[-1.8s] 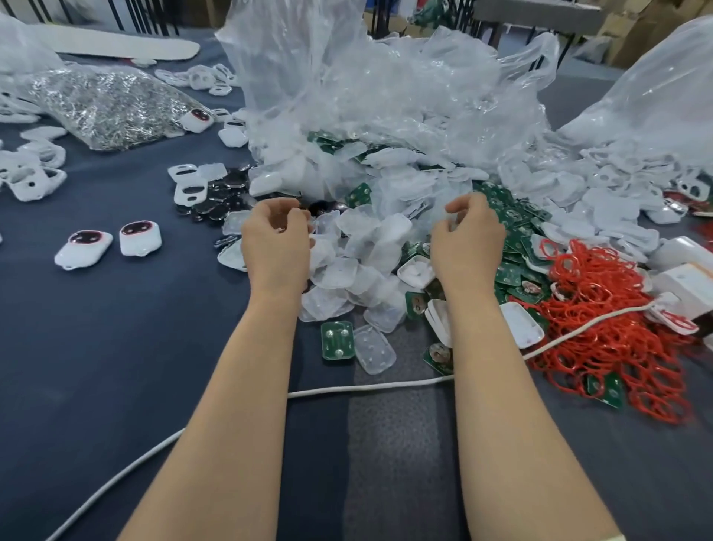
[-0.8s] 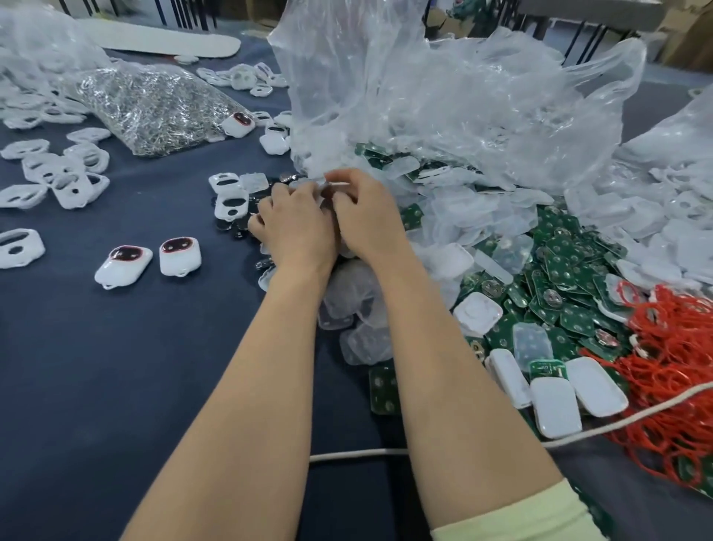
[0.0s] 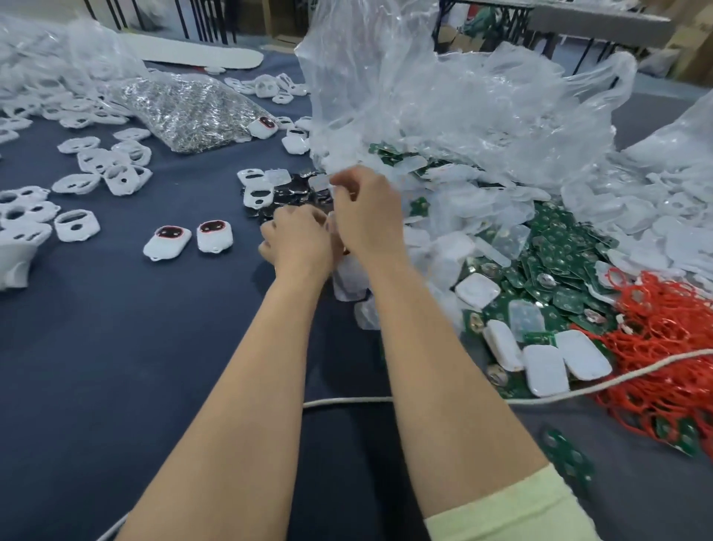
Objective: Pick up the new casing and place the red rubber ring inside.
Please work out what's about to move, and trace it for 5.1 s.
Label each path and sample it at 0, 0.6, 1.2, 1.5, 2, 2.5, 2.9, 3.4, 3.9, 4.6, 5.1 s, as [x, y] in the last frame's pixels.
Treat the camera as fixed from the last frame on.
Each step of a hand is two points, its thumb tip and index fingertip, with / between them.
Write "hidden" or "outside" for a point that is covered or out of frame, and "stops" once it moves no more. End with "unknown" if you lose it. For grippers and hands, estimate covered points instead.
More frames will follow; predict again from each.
white plastic casing: [258, 196] [239, 164] [466, 233] [528, 253] [492, 246] [555, 343] [504, 281] [455, 221] [419, 223] [424, 226] [441, 229]
left hand: [325, 214]/[323, 216] [240, 165]/[248, 173] [456, 224]/[467, 227] [517, 245]/[528, 242] [491, 235]/[488, 231] [568, 384]/[573, 357] [552, 437]/[567, 413] [455, 230]/[451, 203] [419, 217]/[413, 207] [424, 228]/[423, 216] [435, 232]/[438, 219]
right hand: [343, 187]/[328, 179] [259, 182]/[247, 177] [543, 248]/[538, 233] [589, 285]/[587, 262] [570, 237]/[565, 229] [619, 245]/[607, 226] [645, 248]/[637, 226] [529, 217]/[531, 211] [473, 261]/[473, 243] [494, 253]/[485, 242] [559, 251]/[553, 246]

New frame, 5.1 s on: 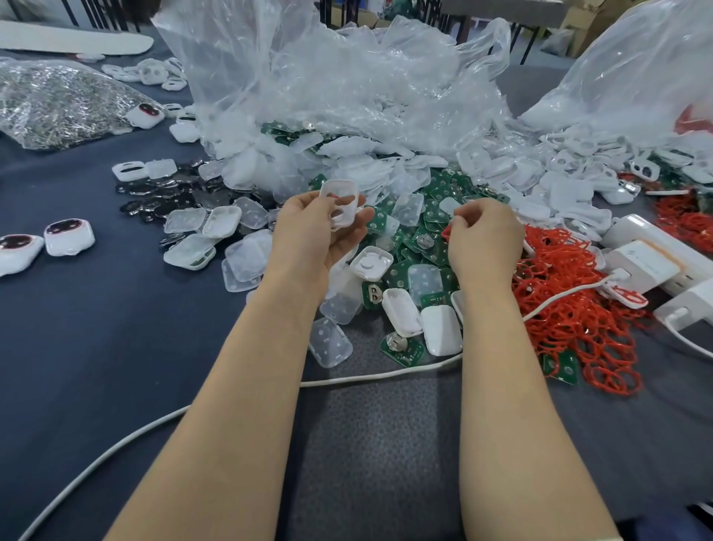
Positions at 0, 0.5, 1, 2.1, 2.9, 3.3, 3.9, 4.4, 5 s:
white plastic casing: [340, 203] [352, 207] [351, 209] [357, 198] [357, 198] [345, 206] [357, 201] stops
red rubber ring: hidden hidden [364, 203] [360, 194] [361, 190] [347, 192] [359, 192] stops
left hand: [335, 207]/[340, 194] [349, 201]/[350, 194] [353, 207]/[354, 203] [350, 202]/[362, 185] [347, 190]/[358, 191] [337, 195]/[335, 196] [336, 185]/[350, 179] [337, 185]/[351, 179] [347, 186]/[354, 186]
right hand: [463, 214]/[459, 210] [434, 178]/[433, 160] [377, 183]/[381, 173] [371, 190]/[368, 187] [370, 189]/[371, 187] [345, 187]/[353, 191] [376, 189]/[374, 189] [377, 186]/[376, 184] [368, 190]/[370, 192]

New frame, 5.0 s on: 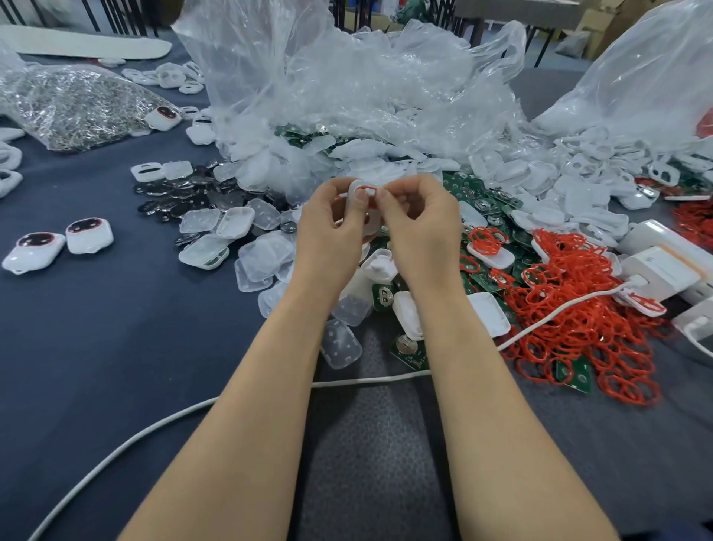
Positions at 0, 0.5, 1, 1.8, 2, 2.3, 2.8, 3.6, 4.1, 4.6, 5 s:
white plastic casing: [367, 205] [372, 207] [367, 207] [372, 209] [388, 203] [389, 210] [282, 240] [350, 216] [347, 214] [283, 195] [100, 180]
red rubber ring: [369, 192] [373, 191] [368, 196] [389, 193] [394, 193] [394, 202] [374, 204] [344, 208] [344, 206] [281, 186] [93, 173]
left hand: [360, 189]/[367, 189] [360, 187]/[377, 187] [375, 206]/[373, 185] [377, 216]/[378, 167] [364, 197]/[362, 169] [377, 191]/[398, 207] [269, 224]/[286, 214] [346, 220]/[344, 202] [340, 223]/[337, 200] [283, 194]/[274, 186] [110, 174]/[97, 176]
right hand: [381, 193]/[383, 194] [381, 182]/[373, 197] [380, 194]/[369, 199] [375, 182]/[359, 204] [406, 194]/[392, 191] [404, 193]/[393, 189] [392, 220]/[382, 218] [377, 217]/[383, 215] [385, 211]/[379, 200] [388, 245]/[378, 251] [215, 196]/[199, 191]

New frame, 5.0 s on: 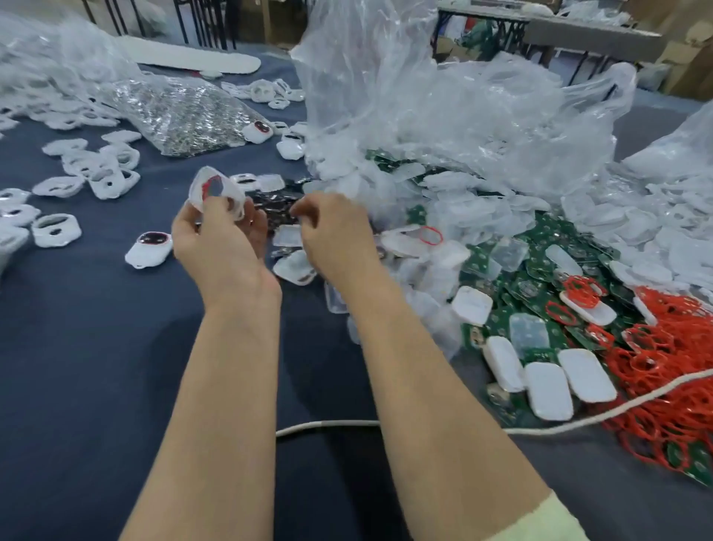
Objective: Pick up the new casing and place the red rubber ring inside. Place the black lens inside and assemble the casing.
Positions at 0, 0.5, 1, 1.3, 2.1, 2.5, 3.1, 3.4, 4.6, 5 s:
white plastic casing: [216, 194] [167, 206] [261, 209] [299, 209] [336, 199] [334, 218] [343, 222] [355, 217] [351, 216] [350, 221]
red rubber ring: [212, 187] [159, 201] [262, 204] [299, 205] [341, 210] [329, 209] [339, 216] [355, 212] hidden hidden
black oval lens: hidden hidden hidden hidden [373, 206] [372, 204] [365, 210] [362, 212] [352, 209] [347, 213]
left hand: [226, 190]/[214, 190] [174, 210]/[163, 206] [254, 209]/[248, 203] [293, 215]/[298, 195] [336, 211]/[329, 203] [323, 219]/[341, 220] [343, 225]/[329, 202] [350, 227]/[357, 203] [350, 215]/[358, 202] [340, 218]/[347, 211]
right hand: [307, 216]/[290, 208] [269, 218]/[272, 207] [278, 184]/[283, 208] [332, 183]/[324, 195] [374, 211]/[375, 200] [377, 203]/[377, 201] [372, 213]/[373, 201] [371, 210]/[369, 204] [364, 210]/[358, 204] [366, 206]/[371, 197]

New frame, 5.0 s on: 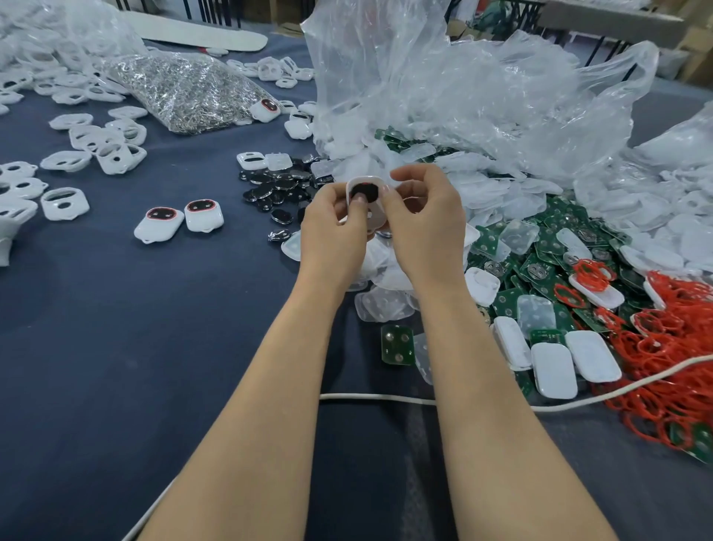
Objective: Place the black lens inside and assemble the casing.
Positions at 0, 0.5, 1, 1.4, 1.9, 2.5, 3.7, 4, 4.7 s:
white plastic casing: [367, 201] [359, 200] [366, 198] [362, 193] [360, 195] [376, 182] [371, 188] stops
red rubber ring: hidden hidden hidden hidden hidden [379, 175] [363, 176] hidden hidden
black oval lens: [364, 192] [359, 194] [364, 203] [361, 198] [408, 176] [423, 170] [385, 176] [376, 179] [372, 188]
left hand: [357, 198]/[364, 191] [356, 203]/[365, 191] [361, 211]/[378, 188] [356, 213]/[370, 183] [343, 204]/[346, 191] [360, 191]/[370, 186] [361, 201]/[364, 178] [371, 196]/[374, 183] [361, 195]/[362, 190]
right hand: [384, 185]/[390, 176] [379, 195]/[371, 178] [377, 206]/[378, 195] [378, 200]/[363, 183] [407, 180]/[402, 181] [429, 174]/[420, 175] [399, 177]/[397, 171] [389, 178]/[386, 174] [384, 187]/[385, 183]

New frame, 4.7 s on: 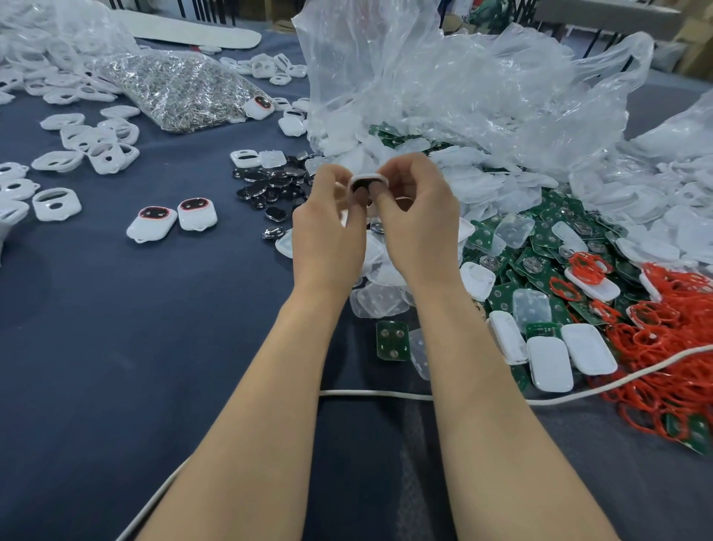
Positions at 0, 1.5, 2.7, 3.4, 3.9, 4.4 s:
left hand: [355, 191]/[356, 186] [345, 181]/[347, 169] [363, 197]/[371, 189] [360, 199]/[362, 185] [343, 177]/[347, 178] [350, 178]/[357, 186]
right hand: [378, 183]/[380, 178] [384, 177]/[379, 167] [381, 188]/[386, 184] [361, 178]/[350, 190] [388, 187]/[379, 187] [381, 188]/[372, 188]

